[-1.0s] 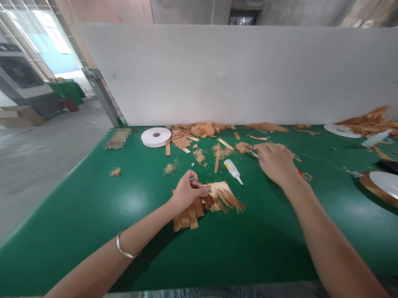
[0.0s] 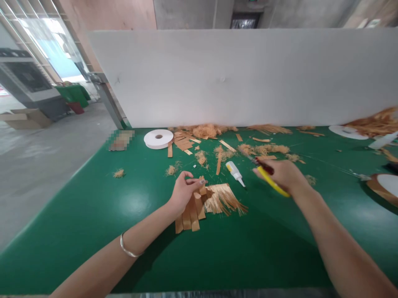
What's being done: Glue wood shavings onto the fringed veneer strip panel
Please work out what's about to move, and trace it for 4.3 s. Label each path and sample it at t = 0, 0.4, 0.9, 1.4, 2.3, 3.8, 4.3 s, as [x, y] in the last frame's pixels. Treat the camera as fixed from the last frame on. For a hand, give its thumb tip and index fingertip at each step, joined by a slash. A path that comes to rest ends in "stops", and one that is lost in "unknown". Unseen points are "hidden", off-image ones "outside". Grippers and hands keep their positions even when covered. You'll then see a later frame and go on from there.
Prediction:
red and yellow handled scissors: [264, 169] [240, 189] [237, 191] [237, 190] [240, 191] [266, 167] [266, 169]
left hand: [205, 179]/[192, 177] [205, 180]/[192, 177] [207, 186]/[194, 178] [207, 185]/[191, 179] [207, 186]/[191, 178] [213, 187]/[198, 178] [213, 191]/[200, 180]
right hand: [257, 170]/[259, 167] [238, 190]/[235, 182] [237, 193]/[234, 185] [237, 194]/[236, 186] [238, 194]/[241, 189] [250, 165]/[247, 167] [212, 186]/[213, 192]

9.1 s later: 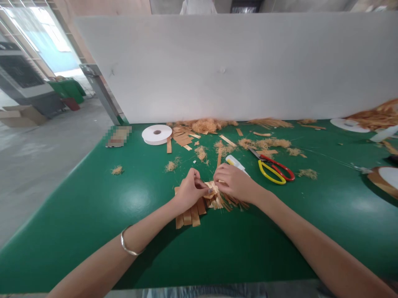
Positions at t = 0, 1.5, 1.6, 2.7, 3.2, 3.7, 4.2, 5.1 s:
left hand: [212, 190]/[198, 180] [212, 189]/[200, 179] [212, 189]/[200, 179] [208, 180]/[193, 173] [210, 181]/[197, 174] [211, 184]/[199, 175] [210, 181]/[196, 174] [207, 178]/[193, 173]
right hand: [216, 182]/[216, 188] [219, 172]/[221, 177] [220, 172]/[223, 176] [239, 150]/[242, 175] [214, 174]/[213, 175] [213, 176]/[212, 182] [242, 161]/[242, 164] [281, 173]/[287, 173]

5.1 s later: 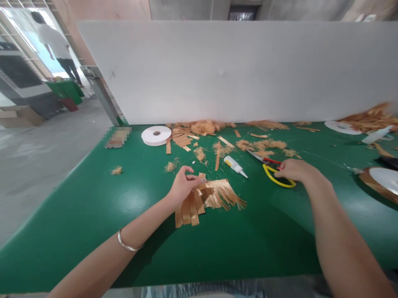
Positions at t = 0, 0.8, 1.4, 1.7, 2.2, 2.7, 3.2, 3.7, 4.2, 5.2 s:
red and yellow handled scissors: [271, 166] [251, 172] [233, 178] [233, 179] [233, 180] [233, 180] [233, 181] [237, 175] [260, 155] [268, 161]
left hand: [206, 177]/[192, 173] [204, 174]/[190, 172] [202, 172]/[189, 171] [201, 172]/[189, 172] [201, 173]/[189, 171] [201, 172]/[189, 171] [201, 173]/[189, 172] [199, 173]/[191, 161] [202, 174]/[198, 169] [212, 188]/[201, 177]

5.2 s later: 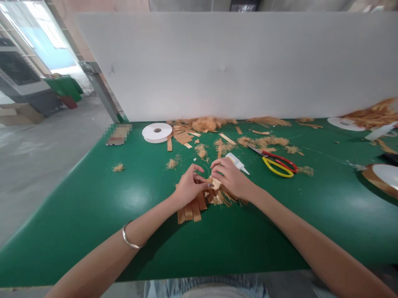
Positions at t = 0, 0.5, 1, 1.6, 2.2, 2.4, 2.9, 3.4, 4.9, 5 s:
right hand: [213, 173]/[214, 178] [224, 166]/[220, 168] [215, 181]/[215, 185] [217, 178]/[217, 181] [220, 171]/[219, 176] [223, 165]/[223, 171] [217, 180]/[214, 183] [218, 179]/[218, 184] [217, 176]/[217, 181] [219, 174]/[219, 178]

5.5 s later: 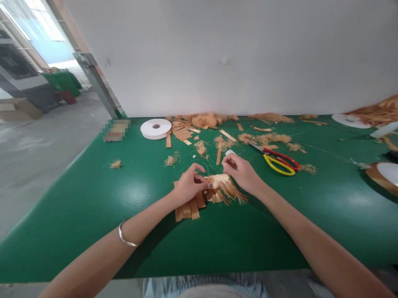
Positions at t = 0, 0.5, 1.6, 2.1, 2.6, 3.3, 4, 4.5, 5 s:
red and yellow handled scissors: [272, 156] [272, 156] [272, 156] [272, 156] [272, 156] [272, 156] [274, 147] [275, 141] [237, 171]
left hand: [214, 185]/[203, 175] [213, 184]/[204, 174] [214, 185]/[204, 174] [214, 185]/[205, 175] [212, 181]/[203, 174] [211, 183]/[202, 176] [206, 173]/[195, 168] stops
right hand: [225, 164]/[223, 166] [213, 178]/[214, 183] [218, 171]/[218, 177] [217, 172]/[237, 185] [232, 153]/[239, 171] [244, 155]/[241, 157] unknown

